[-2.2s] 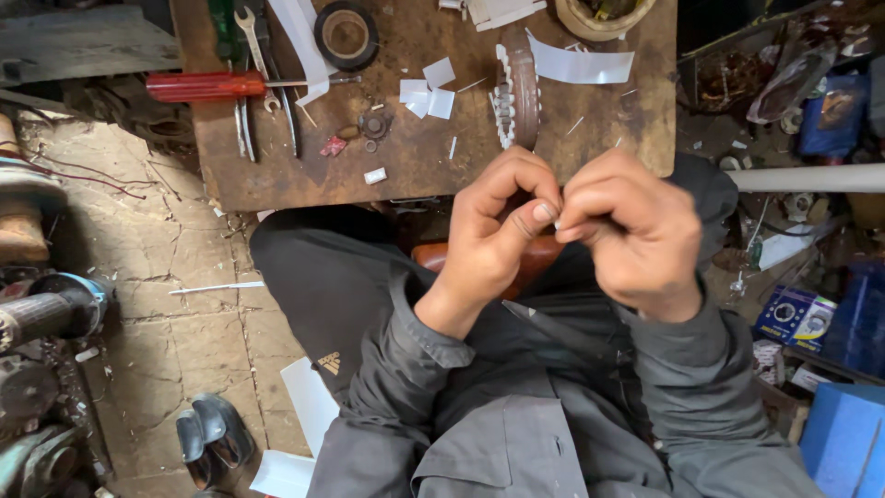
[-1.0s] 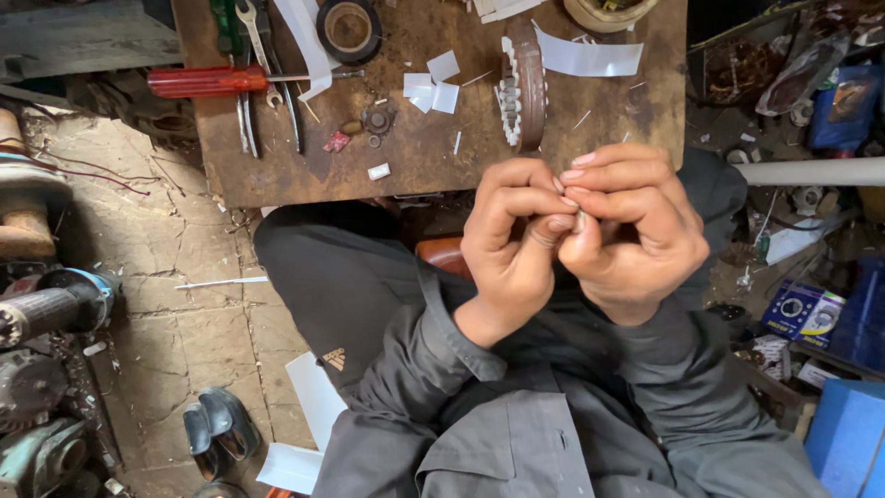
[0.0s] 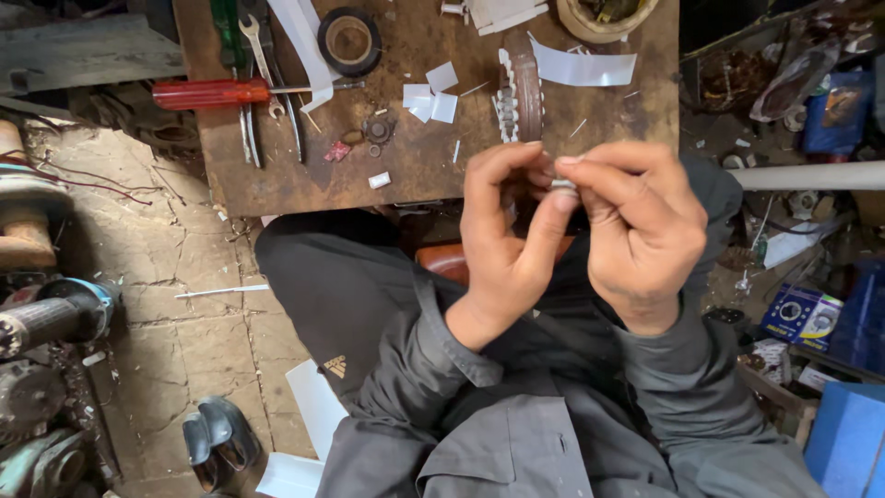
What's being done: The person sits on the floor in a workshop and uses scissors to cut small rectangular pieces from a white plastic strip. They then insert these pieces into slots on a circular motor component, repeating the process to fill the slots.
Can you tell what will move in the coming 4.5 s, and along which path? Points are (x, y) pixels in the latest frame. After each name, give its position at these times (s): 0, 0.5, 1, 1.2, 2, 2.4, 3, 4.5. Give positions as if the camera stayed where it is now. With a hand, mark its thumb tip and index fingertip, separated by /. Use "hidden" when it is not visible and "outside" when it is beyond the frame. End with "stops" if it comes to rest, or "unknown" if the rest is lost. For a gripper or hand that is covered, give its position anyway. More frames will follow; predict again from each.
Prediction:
circular motor stator with white slot liners: (520, 97) (520, 97) (520, 97) (520, 97) (520, 97) (520, 97) (520, 97) (483, 76)
small white plastic piece: (563, 185) (580, 201) (556, 203) (541, 219) (591, 199) (591, 216) (584, 167) (523, 75)
left hand: (567, 196)/(550, 169) (569, 217)/(567, 202) (555, 207)/(547, 205) (521, 224)/(512, 230) (581, 208)/(590, 198) (580, 207)/(577, 209) (579, 182)/(569, 166) (454, 105)/(444, 55)
right hand: (577, 176)/(580, 160) (585, 198)/(599, 167) (559, 192)/(575, 191) (568, 199)/(587, 198) (593, 218)/(606, 205) (596, 216)/(614, 217) (602, 190)/(598, 165) (531, 81)/(533, 68)

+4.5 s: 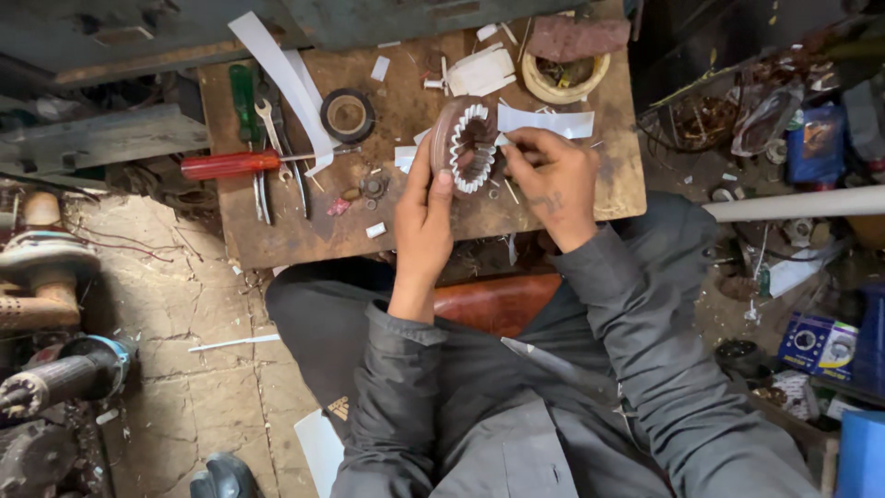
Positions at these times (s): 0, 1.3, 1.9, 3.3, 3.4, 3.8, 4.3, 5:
circular motor stator with white slot liners: (465, 145) (504, 156) (490, 158) stops
left hand: (444, 169)/(434, 130) (539, 193)/(493, 156) (535, 201)/(449, 124) (466, 162)/(454, 121) stops
right hand: (509, 146)/(510, 135) (510, 164)/(508, 140) (495, 164)/(499, 139) (496, 161)/(502, 142) (488, 161)/(498, 146) (493, 160)/(499, 142) (502, 161)/(503, 142) (503, 161)/(503, 142)

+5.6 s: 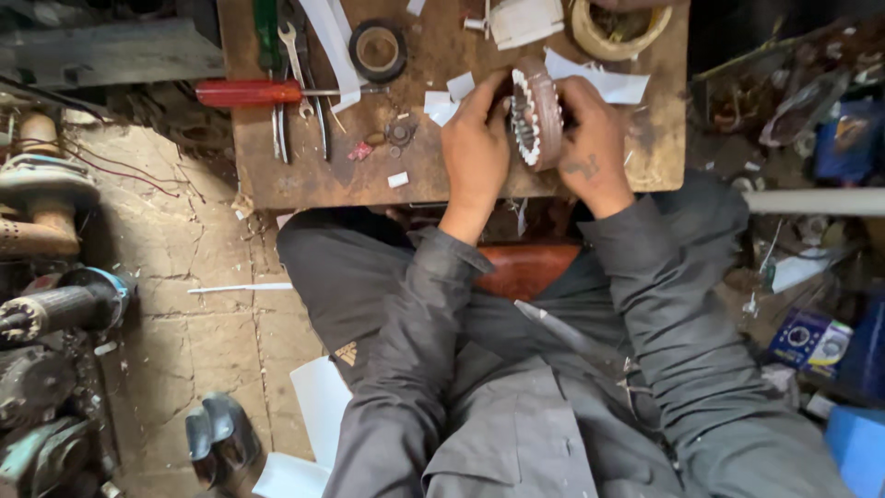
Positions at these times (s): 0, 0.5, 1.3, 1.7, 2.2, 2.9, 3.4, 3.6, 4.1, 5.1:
circular motor stator with white slot liners: (535, 116) (536, 97) (533, 113) (532, 124) (529, 112) stops
small white plastic piece: (458, 112) (458, 112) (458, 112) (458, 112) (458, 112) (458, 112) (455, 112) (466, 137) (453, 215) (542, 261)
left hand: (502, 105)/(500, 73) (533, 127)/(510, 94) (539, 144)/(509, 117) (550, 160)/(512, 122) (548, 162)/(499, 113) (492, 163)/(440, 89) (489, 200)/(458, 138) (463, 182)/(465, 145) (455, 211)/(447, 195) (517, 244)/(524, 237)
right hand: (534, 117)/(546, 95) (529, 107)/(551, 72) (536, 110)/(552, 79) (581, 285)/(592, 258) (578, 337)/(578, 320) (576, 342)/(575, 330) (577, 343)/(575, 330) (573, 349)/(571, 336) (627, 351)/(631, 303) (546, 260)/(546, 253)

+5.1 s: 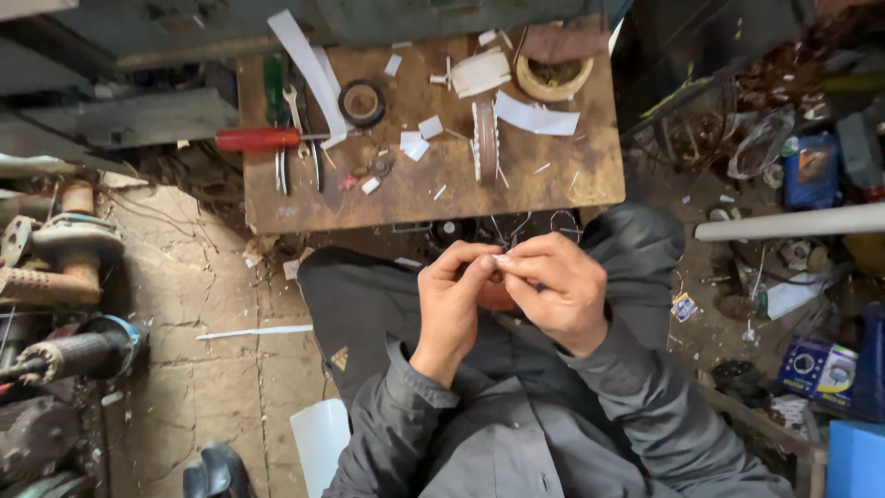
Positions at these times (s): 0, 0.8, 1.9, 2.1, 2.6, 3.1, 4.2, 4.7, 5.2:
small white plastic piece: (498, 260) (492, 245) (509, 240) (517, 234) (505, 223) (511, 224) (511, 262) (520, 258) (534, 263)
left hand: (489, 260)/(495, 255) (481, 251)/(481, 238) (502, 233)/(501, 236) (508, 235)/(509, 235) (489, 223)/(489, 216) (504, 226)/(500, 212) (501, 257)/(499, 260) (514, 254)/(513, 250) (529, 259)/(527, 261)
right hand: (508, 266)/(505, 257) (505, 248)/(514, 243) (514, 236)/(520, 232) (518, 235)/(526, 224) (512, 231)/(519, 218) (519, 229)/(526, 193) (519, 265)/(523, 256) (530, 259)/(543, 255) (534, 257)/(543, 247)

